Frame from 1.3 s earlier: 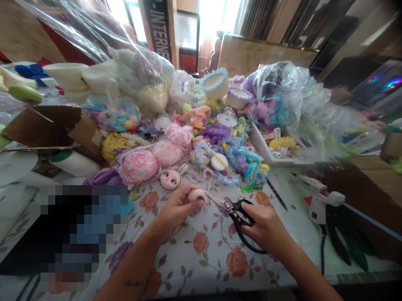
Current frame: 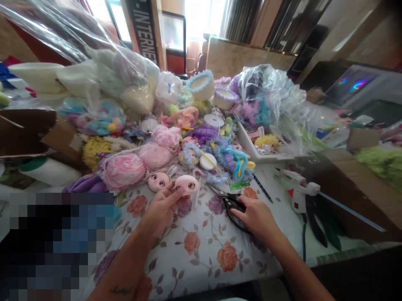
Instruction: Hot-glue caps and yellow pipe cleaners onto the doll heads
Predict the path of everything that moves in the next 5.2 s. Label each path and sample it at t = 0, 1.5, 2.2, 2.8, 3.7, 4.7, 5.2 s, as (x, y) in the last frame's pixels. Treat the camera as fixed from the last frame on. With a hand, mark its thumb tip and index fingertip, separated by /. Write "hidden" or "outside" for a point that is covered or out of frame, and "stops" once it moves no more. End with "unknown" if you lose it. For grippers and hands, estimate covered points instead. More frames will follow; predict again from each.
pink doll face shell: (187, 186) (197, 199) (178, 192) (179, 194) (180, 195) (181, 196) (183, 184)
black-handled scissors: (229, 201) (232, 192) (225, 196) (219, 214) (217, 214) (217, 216) (238, 206)
left hand: (185, 187)/(184, 182) (195, 197)/(197, 192) (182, 188)/(178, 191) (182, 191)/(181, 190) (185, 193)/(180, 193) (186, 194)/(184, 193) (183, 189)/(180, 183)
right hand: (232, 207)/(237, 207) (207, 209)/(204, 202) (230, 202)/(235, 202) (220, 221)/(230, 223) (217, 217)/(226, 224) (214, 219)/(226, 229) (242, 209)/(245, 212)

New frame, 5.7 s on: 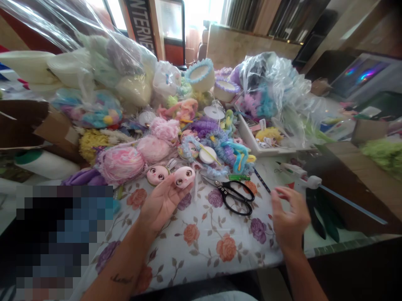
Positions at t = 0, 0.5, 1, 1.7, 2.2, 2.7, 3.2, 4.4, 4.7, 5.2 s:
pink doll face shell: (184, 177) (181, 184) (184, 182) (183, 182) (176, 177) (174, 174) (175, 174) (163, 174) stops
white hot glue gun: (301, 178) (300, 178) (288, 180) (229, 179) (224, 185) (215, 196) stops
left hand: (173, 174)/(179, 171) (183, 182)/(181, 178) (184, 183)/(184, 181) (179, 180)/(179, 179) (174, 176)/(174, 176) (173, 177)/(173, 178) (174, 178)/(174, 180) (171, 185)/(175, 186) (171, 186)/(177, 186) (173, 186)/(178, 186)
right hand: (273, 194)/(274, 191) (287, 187)/(290, 188) (268, 192)/(263, 196) (218, 194)/(211, 192) (213, 201)/(207, 197) (204, 212)/(201, 206) (204, 213)/(201, 206) (201, 211)/(197, 214) (202, 212)/(198, 219) (203, 213)/(206, 241)

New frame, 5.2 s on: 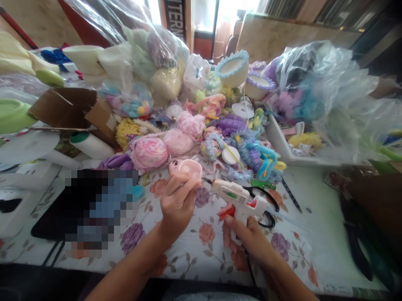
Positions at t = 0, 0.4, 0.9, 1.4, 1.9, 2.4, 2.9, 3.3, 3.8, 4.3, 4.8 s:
pink doll face shell: (190, 171) (191, 171) (192, 172) (193, 172) (192, 171) (190, 172) (193, 172) (205, 178) (219, 190) (222, 201) (221, 197)
white hot glue gun: (239, 199) (239, 199) (239, 198) (238, 196) (239, 199) (238, 203) (241, 194) (286, 179) (263, 177) (260, 181) (261, 181)
left hand: (198, 182)/(204, 184) (198, 183)/(204, 184) (198, 184)/(204, 185) (201, 184)/(205, 184) (199, 183)/(205, 182) (198, 183)/(203, 183) (199, 180)/(201, 179) (201, 177)/(201, 171) (214, 195)/(222, 183) (221, 200)/(218, 204) (216, 198)/(214, 197)
right hand: (224, 216)/(224, 245) (225, 216)/(224, 246) (225, 215)/(227, 245) (228, 214)/(221, 227) (224, 213)/(219, 225) (221, 213)/(218, 209) (229, 211)/(232, 246) (251, 192)/(253, 177) (228, 192)/(235, 171) (229, 205)/(231, 195) (230, 200)/(231, 189)

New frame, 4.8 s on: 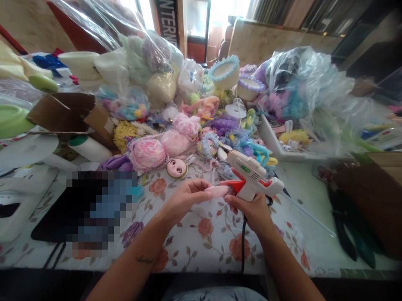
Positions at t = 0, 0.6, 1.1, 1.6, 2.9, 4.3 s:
pink doll face shell: (217, 191) (198, 172) (199, 168) (200, 168) (194, 167) (193, 169)
white hot glue gun: (253, 175) (243, 192) (239, 195) (238, 196) (235, 196) (233, 196)
left hand: (213, 193)/(211, 191) (199, 175)/(198, 172) (199, 175)/(196, 174) (200, 174)/(197, 176) (196, 176)/(197, 178) (197, 179)/(200, 183)
right hand: (225, 194)/(226, 184) (230, 205)/(220, 199) (227, 207)/(219, 202) (225, 208)/(217, 202) (221, 208)/(216, 207) (219, 210)/(216, 229)

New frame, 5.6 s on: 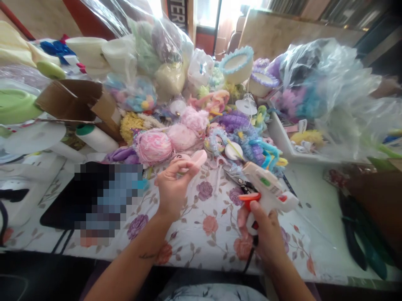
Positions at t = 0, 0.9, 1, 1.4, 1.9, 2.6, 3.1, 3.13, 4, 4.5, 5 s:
pink doll face shell: (198, 159) (228, 186) (227, 187) (222, 197) (222, 186) (223, 187) (208, 168) (207, 167) (205, 166) (205, 166) (199, 162)
white hot glue gun: (268, 188) (273, 170) (273, 171) (261, 171) (263, 171) (267, 174) (271, 183) (269, 184) (250, 197) (249, 197) (245, 194)
left hand: (200, 168)/(197, 169) (223, 188)/(227, 184) (220, 184)/(229, 182) (221, 186)/(225, 189) (217, 178)/(222, 180) (219, 187)/(215, 184) (208, 174)/(204, 172) (208, 174)/(203, 172) (207, 172)/(204, 174) stops
right hand: (246, 198)/(238, 216) (238, 185)/(241, 166) (238, 186)/(241, 167) (232, 188)/(233, 169) (232, 186)/(238, 167) (234, 188)/(242, 168) (245, 191)/(241, 181) (245, 193)/(240, 185) (232, 209)/(222, 202) (232, 208)/(222, 202) (228, 207)/(220, 208)

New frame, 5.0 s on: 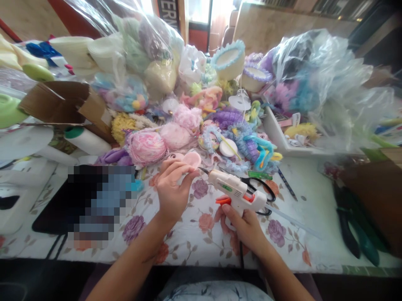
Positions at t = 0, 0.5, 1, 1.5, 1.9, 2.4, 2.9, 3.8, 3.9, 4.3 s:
pink doll face shell: (192, 161) (188, 162) (190, 165) (193, 166) (193, 164) (191, 159) (203, 167) (225, 185) (225, 186) (228, 186)
white hot glue gun: (237, 191) (235, 192) (238, 192) (239, 192) (238, 190) (340, 192) (339, 186) (350, 187) stops
left hand: (198, 170)/(198, 172) (196, 175)/(198, 174) (197, 177)/(204, 176) (199, 178)/(206, 178) (200, 176)/(204, 176) (196, 170)/(195, 171) (205, 174)/(203, 175) (223, 198)/(222, 198) (223, 198)/(222, 197) (224, 199)/(225, 199)
right hand: (223, 204)/(215, 205) (220, 206)/(218, 225) (222, 207)/(224, 234) (225, 207)/(225, 235) (228, 204)/(221, 228) (310, 197)/(303, 206) (319, 190)/(320, 193) (232, 195)/(226, 174) (234, 194)/(226, 173) (230, 201)/(233, 175)

